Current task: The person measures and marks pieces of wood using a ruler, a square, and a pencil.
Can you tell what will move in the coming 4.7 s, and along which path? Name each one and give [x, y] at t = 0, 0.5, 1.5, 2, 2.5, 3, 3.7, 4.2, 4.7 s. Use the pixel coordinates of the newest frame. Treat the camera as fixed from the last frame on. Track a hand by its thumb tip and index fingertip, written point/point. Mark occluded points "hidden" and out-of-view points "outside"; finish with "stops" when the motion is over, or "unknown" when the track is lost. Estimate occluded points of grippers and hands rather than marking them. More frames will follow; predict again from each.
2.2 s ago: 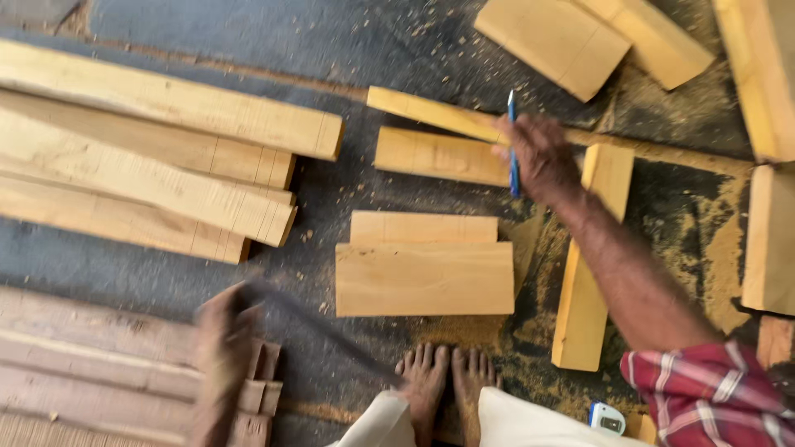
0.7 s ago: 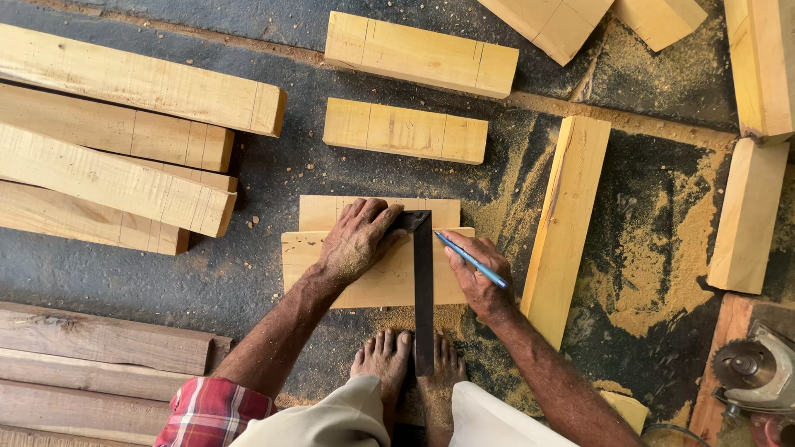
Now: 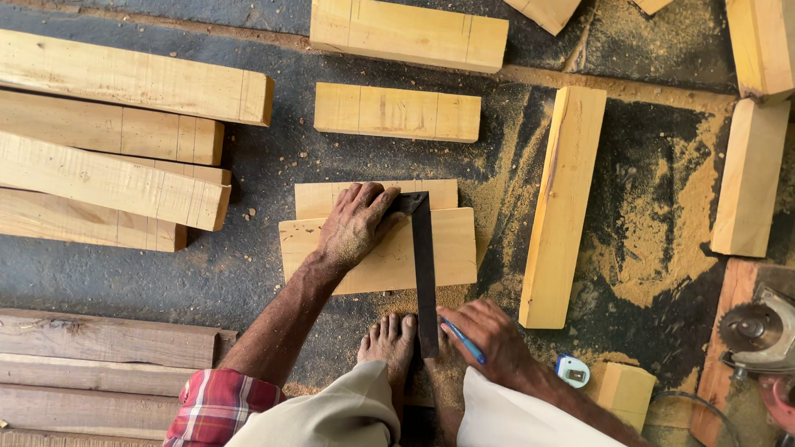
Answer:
metal try square: [424, 258] [422, 262] [299, 223] [414, 221] [417, 222] [415, 225] [415, 225] [415, 223] [360, 217]
blue pen: [462, 340] [470, 180] [445, 334] [503, 248] [499, 256] [480, 264] [464, 269] [449, 194] [509, 262]
wide wooden board: [378, 252] [379, 253] [411, 217] [388, 221] [373, 218] [370, 222] [372, 220] [369, 220] [374, 215]
left hand: [400, 216]/[395, 189] [396, 218]/[391, 188] [302, 250]/[318, 256] [388, 177]/[386, 147] [392, 178]/[388, 148] [391, 181]/[389, 153] [391, 180]/[390, 151] [392, 178]/[391, 149] [299, 191]/[301, 163]
right hand: [445, 325]/[442, 307] [453, 178]/[443, 168] [423, 326]/[428, 297] [484, 236]/[491, 209] [489, 238]/[488, 214] [457, 257]/[451, 245] [442, 268]/[440, 256] [432, 184]/[429, 174] [493, 247]/[490, 227]

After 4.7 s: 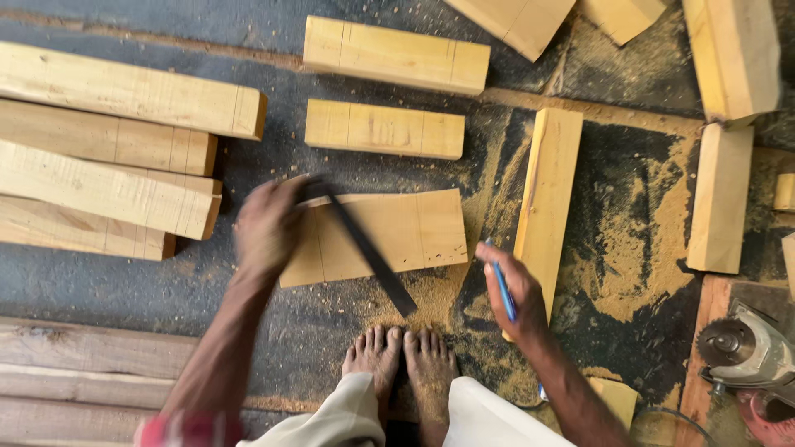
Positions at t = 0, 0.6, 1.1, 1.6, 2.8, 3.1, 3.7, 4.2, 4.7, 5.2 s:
metal try square: [359, 238] [189, 268] [235, 239] [422, 307] [418, 296] [419, 297] [419, 299] [423, 298] [334, 328] [395, 348]
blue pen: [502, 284] [500, 278] [519, 294] [500, 284] [488, 309] [488, 310] [487, 297] [483, 337] [467, 291] [451, 258]
wide wooden board: [373, 237] [397, 247] [394, 276] [377, 270] [370, 266] [370, 266] [369, 264] [370, 262] [388, 272] [431, 260]
left hand: [301, 213]/[304, 187] [267, 289]/[298, 289] [270, 267]/[274, 252] [400, 271]/[402, 233] [398, 275]/[396, 237] [398, 274]/[396, 236] [399, 270]/[394, 234] [399, 267]/[395, 230] [261, 314]/[233, 294] [313, 315]/[301, 300]
right hand: [486, 269]/[483, 250] [481, 276]/[495, 248] [488, 289]/[506, 256] [469, 287]/[479, 253] [456, 294]/[453, 276] [457, 294]/[453, 275] [452, 287]/[449, 273] [457, 321]/[453, 298] [452, 288]/[452, 260] [471, 252]/[424, 233]

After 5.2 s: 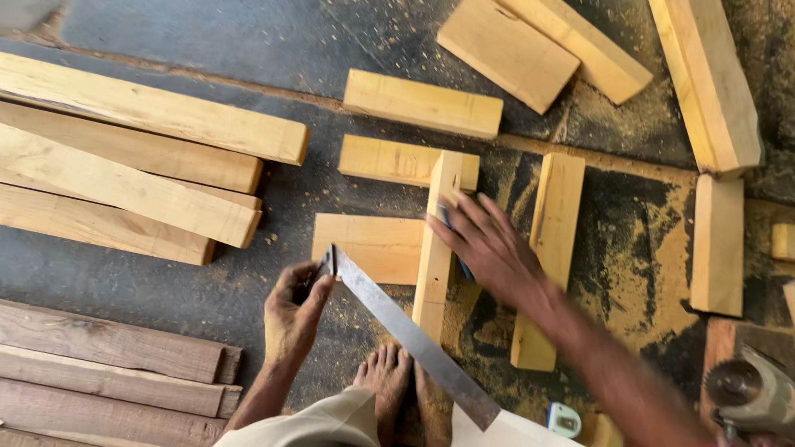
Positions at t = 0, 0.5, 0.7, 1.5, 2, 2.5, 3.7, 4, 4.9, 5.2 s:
metal try square: [397, 323] [381, 300] [408, 279] [421, 282] [422, 278] [421, 277] [352, 252] [254, 251] [427, 215] [427, 215]
blue pen: [455, 242] [445, 251] [462, 238] [505, 266] [475, 254] [481, 257] [463, 240] [450, 241] [472, 261] [474, 264]
wide wooden board: [437, 246] [397, 250] [394, 248] [374, 242] [375, 239] [373, 238] [377, 238] [385, 217] [384, 222] [386, 224]
left hand: [329, 281]/[318, 271] [324, 247]/[310, 218] [380, 226]/[376, 202] [400, 230]/[396, 203] [401, 227]/[397, 200] [400, 225]/[395, 199] [306, 211]/[304, 192] [185, 230]/[173, 226] [395, 282]/[420, 254] [392, 284]/[419, 256]
right hand: [474, 241]/[432, 216] [428, 271]/[430, 235] [449, 259]/[449, 224] [472, 250]/[467, 231] [449, 248]/[444, 233] [454, 250]/[447, 241] [448, 249]/[447, 214] [439, 242]/[434, 218] [454, 266]/[464, 232] [456, 268]/[466, 234]

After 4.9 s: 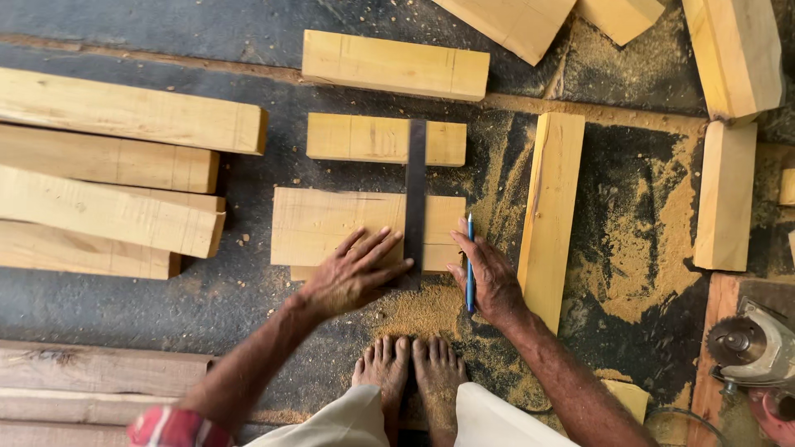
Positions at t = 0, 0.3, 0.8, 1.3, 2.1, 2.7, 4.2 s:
metal try square: [415, 217] [416, 217] [417, 218] [417, 220] [417, 218] [419, 216] [370, 244]
blue pen: [470, 264] [472, 267] [485, 286] [460, 294] [456, 258] [460, 317] [464, 189]
wide wooden board: [369, 230] [372, 232] [373, 230] [373, 230] [373, 230] [373, 230] [386, 229]
left hand: [390, 292]/[413, 261] [387, 297]/[412, 264] [389, 298]/[414, 265] [392, 297]/[416, 264] [390, 297]/[416, 262] [391, 295]/[415, 262] [319, 197]/[323, 209]
right hand: [451, 270]/[457, 235] [453, 273]/[460, 237] [466, 290]/[459, 273] [442, 290]/[439, 272] [442, 261]/[440, 259] [444, 309]/[438, 294] [444, 225]/[449, 161]

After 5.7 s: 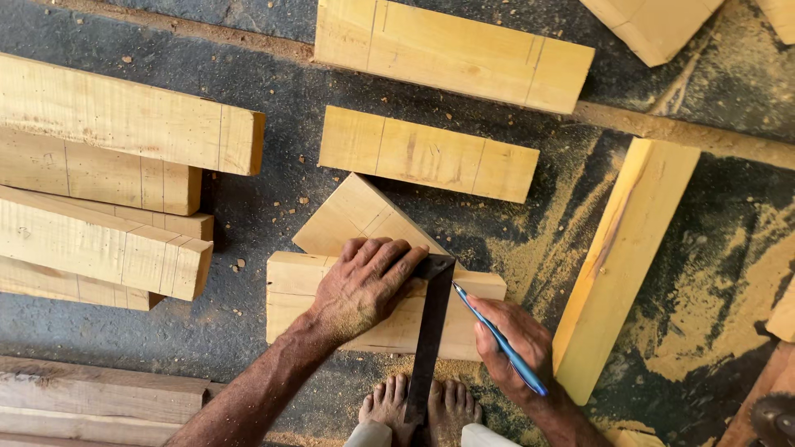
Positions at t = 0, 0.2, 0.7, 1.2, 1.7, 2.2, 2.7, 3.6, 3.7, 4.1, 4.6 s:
metal try square: [432, 323] [435, 325] [441, 329] [402, 318] [472, 330] [476, 334] [478, 333] [476, 350] [477, 348] [476, 346] [480, 336]
blue pen: [501, 340] [502, 340] [486, 393] [556, 397] [537, 407] [515, 392] [502, 385] [508, 321] [510, 322] [499, 332] [471, 401]
wide wooden board: [385, 307] [386, 310] [391, 328] [405, 356] stops
left hand: [412, 284]/[421, 247] [413, 283]/[422, 246] [421, 274]/[430, 241] [355, 272]/[356, 245] [450, 277]/[468, 244] [449, 278]/[476, 249] stops
right hand: [484, 323]/[477, 301] [484, 321]/[477, 299] [467, 367]/[464, 347] [539, 392]/[535, 366] [514, 389]/[516, 370] [488, 384]/[490, 366] [479, 377]/[481, 358] [490, 321]/[491, 304] [488, 323]/[491, 304] [484, 321]/[488, 300] [465, 373]/[468, 356]

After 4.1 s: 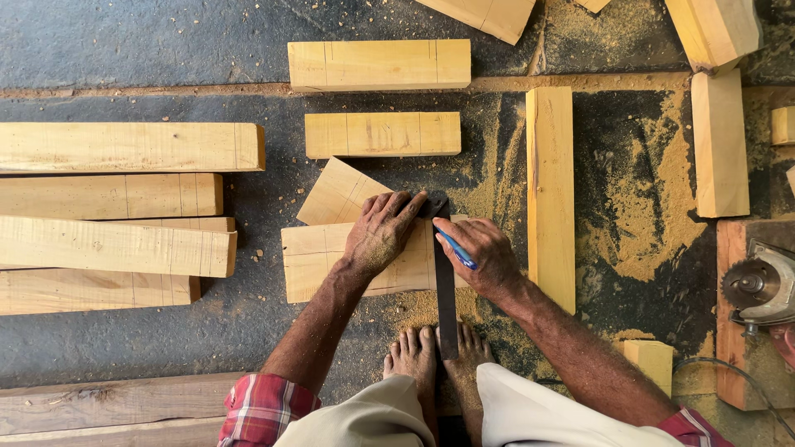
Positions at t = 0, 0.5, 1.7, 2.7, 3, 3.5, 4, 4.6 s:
metal try square: [445, 271] [445, 261] [330, 319] [414, 243] [436, 248] [445, 249] stops
blue pen: [456, 248] [454, 321] [468, 253] [488, 238] [504, 249] [484, 288] [472, 283] [465, 209]
wide wooden board: [375, 258] [375, 258] [401, 269] [398, 248] [370, 249] [377, 251] stops
left hand: [411, 224]/[422, 192] [410, 224]/[422, 192] [272, 341]/[267, 323] [353, 212]/[351, 185] [395, 209]/[404, 178] [404, 212]/[413, 178] stops
right hand: [443, 244]/[439, 224] [444, 302]/[441, 281] [456, 279]/[457, 225] [469, 243]/[480, 203] [486, 241]/[486, 218] [458, 279]/[455, 267] [452, 277]/[449, 263] [446, 220]/[444, 214]

